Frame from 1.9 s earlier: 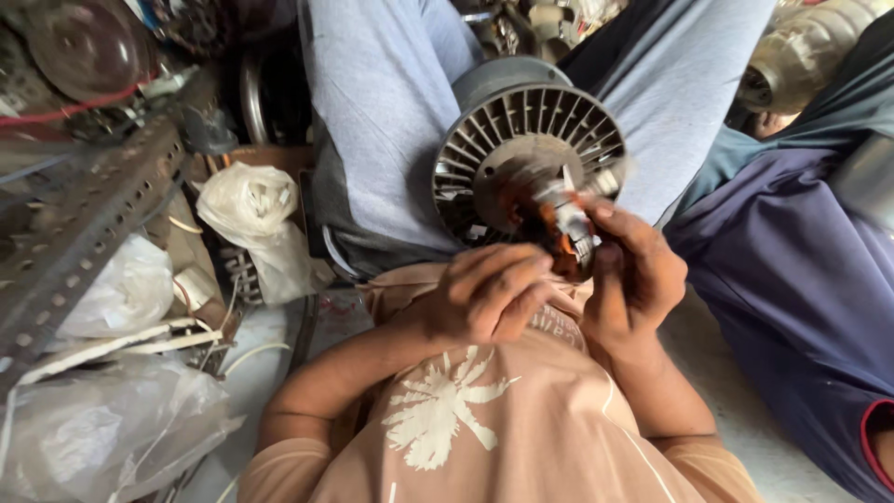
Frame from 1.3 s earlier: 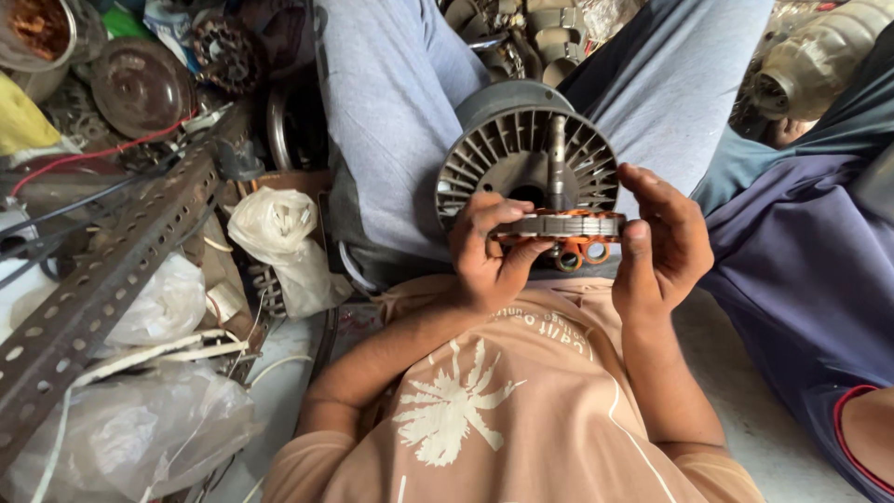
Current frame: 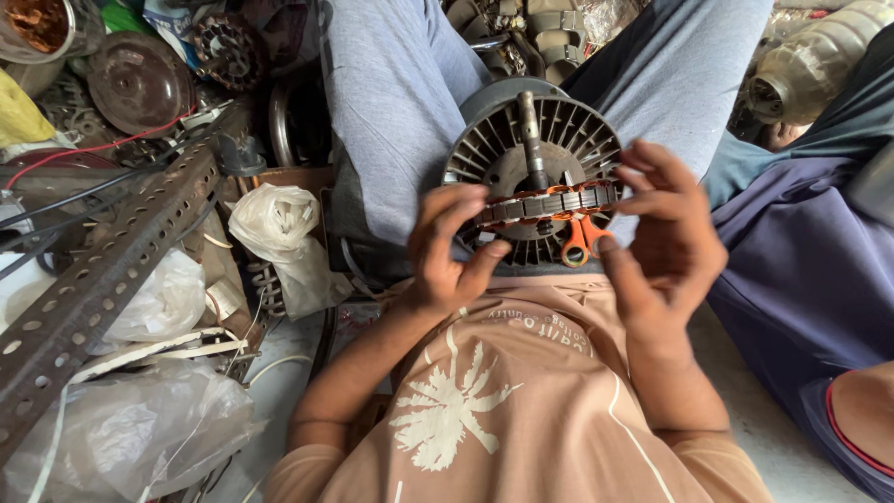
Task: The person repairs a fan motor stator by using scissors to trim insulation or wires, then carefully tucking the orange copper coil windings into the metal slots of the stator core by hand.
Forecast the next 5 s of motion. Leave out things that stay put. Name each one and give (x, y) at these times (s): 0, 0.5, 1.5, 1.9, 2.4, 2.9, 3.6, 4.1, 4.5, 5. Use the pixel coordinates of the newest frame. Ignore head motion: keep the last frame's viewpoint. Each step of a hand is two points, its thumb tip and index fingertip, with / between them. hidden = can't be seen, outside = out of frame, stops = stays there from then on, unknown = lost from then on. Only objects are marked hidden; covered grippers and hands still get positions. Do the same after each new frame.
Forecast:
fan stator with copper coils and shaft: (545, 205) (542, 193) (542, 193) (554, 183) (550, 185) (546, 191) (545, 194) (540, 200) (519, 201) (507, 194)
small white insulation piece: hidden hidden (578, 263) (576, 207) (576, 210) (567, 212) (566, 211) (546, 223) (531, 232) hidden
left hand: (508, 245)/(483, 204) (485, 237)/(478, 222) (577, 280)/(557, 255) (550, 217)/(551, 207) (540, 225)/(555, 212) (543, 232)/(551, 218) (551, 236)/(556, 219) (529, 240)/(540, 230) (518, 245)/(483, 175) (524, 230)/(492, 183)
right hand: (597, 239)/(618, 210) (638, 230)/(647, 228) (596, 251)/(624, 267) (586, 212)/(590, 204) (588, 211)/(600, 212) (584, 215)/(586, 207) (579, 223)/(581, 202) (561, 231)/(561, 208) (541, 235)/(573, 207) (531, 228)/(588, 213)

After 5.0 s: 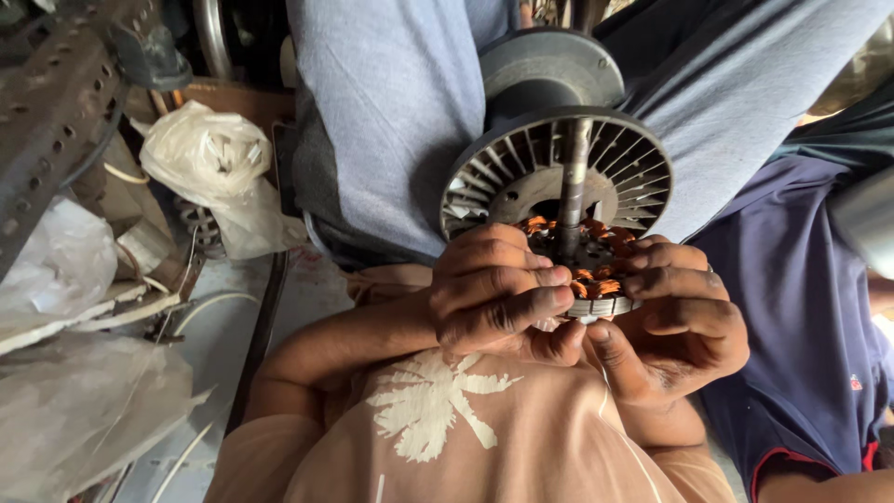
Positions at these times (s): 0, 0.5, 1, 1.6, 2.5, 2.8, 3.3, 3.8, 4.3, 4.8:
fan stator with copper coils and shaft: (570, 270) (579, 279) (604, 234) (604, 234) (604, 234) (594, 235) (591, 248) (595, 248) (590, 246) (583, 248)
small white insulation piece: hidden hidden hidden hidden (585, 367) (600, 342) (628, 295) (618, 300) (604, 292) (594, 295)
left hand: (583, 323)/(570, 285) (595, 322)/(588, 271) (492, 239)/(485, 232) (491, 251)/(505, 238) (579, 377)/(580, 348) (623, 274)/(646, 273) (569, 272)/(587, 283) (586, 288)/(598, 284) (580, 290)/(598, 282) (575, 282)/(602, 277)
right hand: (592, 325)/(661, 316) (612, 319)/(664, 320) (668, 328)/(687, 319) (637, 322)/(655, 319) (588, 360)/(606, 357) (686, 291)/(704, 297) (645, 293)/(657, 301) (632, 293)/(646, 296) (618, 294)/(628, 291) (614, 288)/(614, 288)

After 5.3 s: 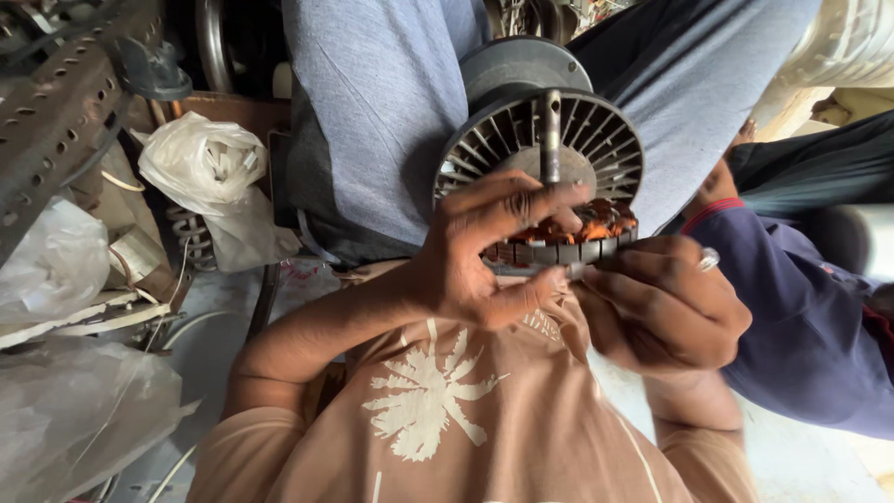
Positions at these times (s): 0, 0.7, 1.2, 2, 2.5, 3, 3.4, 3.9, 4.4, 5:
fan stator with copper coils and shaft: (559, 238) (546, 219) (548, 233) (590, 230) (590, 230) (590, 230) (590, 230) (590, 230) (590, 230) (586, 242)
small white insulation piece: hidden hidden hidden hidden hidden hidden (532, 282) (530, 285) (544, 315) (608, 275)
left hand: (551, 269)/(582, 184) (565, 275)/(562, 237) (517, 272)/(508, 214) (473, 186)/(468, 175) (481, 203)/(463, 182) (515, 268)/(514, 259) (512, 288)/(552, 297) (524, 287)/(533, 268) (539, 300)/(549, 293) (569, 259)/(576, 261)
right hand: (587, 264)/(601, 258) (582, 280)/(655, 266) (571, 280)/(623, 214) (673, 334)/(709, 273) (651, 305)/(686, 276) (525, 288)/(535, 269) (517, 273)/(531, 263) (531, 291)/(538, 284) (550, 311)/(568, 315) (617, 271)/(632, 280)

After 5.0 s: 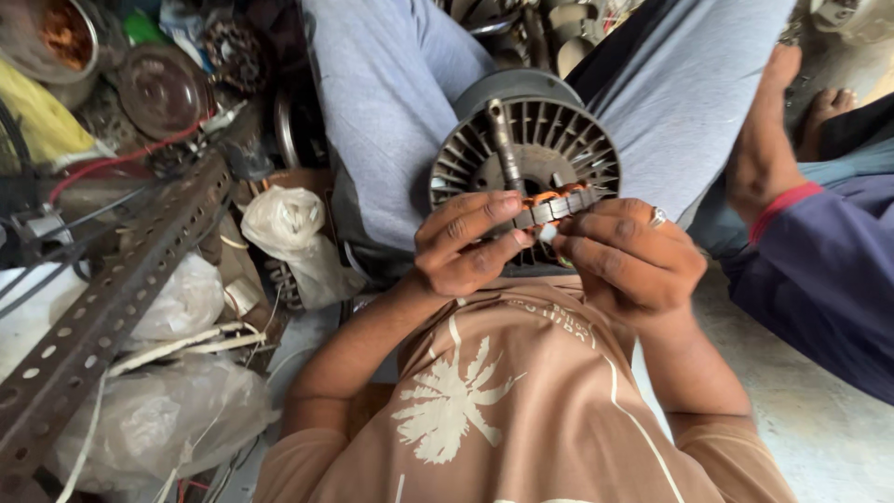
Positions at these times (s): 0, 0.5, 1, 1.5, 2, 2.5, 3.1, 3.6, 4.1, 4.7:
fan stator with copper coils and shaft: (531, 212) (524, 211) (519, 208) (519, 208) (505, 211) (503, 206) (510, 196) (496, 231) (523, 257) (523, 257)
small white insulation piece: (548, 235) (545, 230) (538, 224) (536, 222) (529, 228) (522, 234) hidden hidden hidden hidden
left hand: (532, 235)/(525, 230) (532, 243)/(532, 234) (530, 250)/(536, 232) (527, 246)/(533, 231) (517, 230)/(493, 168) (525, 252)/(483, 177) (523, 228)/(498, 190) (510, 246)/(481, 220) (462, 221)/(452, 207) (469, 210)/(466, 200)
right hand: (560, 231)/(566, 234) (559, 222)/(570, 221) (554, 220)/(555, 214) (549, 223)/(543, 215) (545, 233)/(546, 220) (536, 243)/(563, 217) (543, 229)/(603, 214) (514, 242)/(517, 204) (639, 263)/(665, 218) (603, 266)/(620, 246)

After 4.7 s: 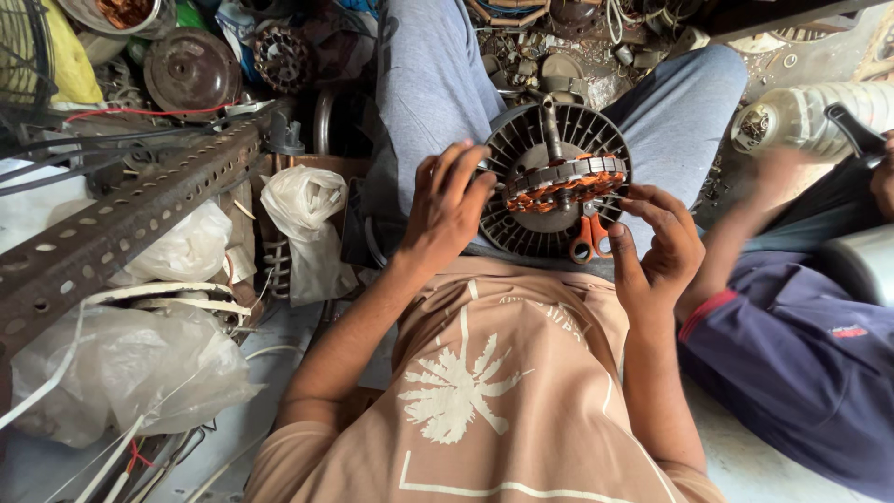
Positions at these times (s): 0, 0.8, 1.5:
small white insulation piece: hidden (545, 253) (580, 186)
left hand: (485, 192)/(485, 181) (538, 270)/(541, 235) (561, 201)/(563, 178)
right hand: (611, 222)/(625, 205) (544, 259)/(549, 251) (589, 195)/(607, 190)

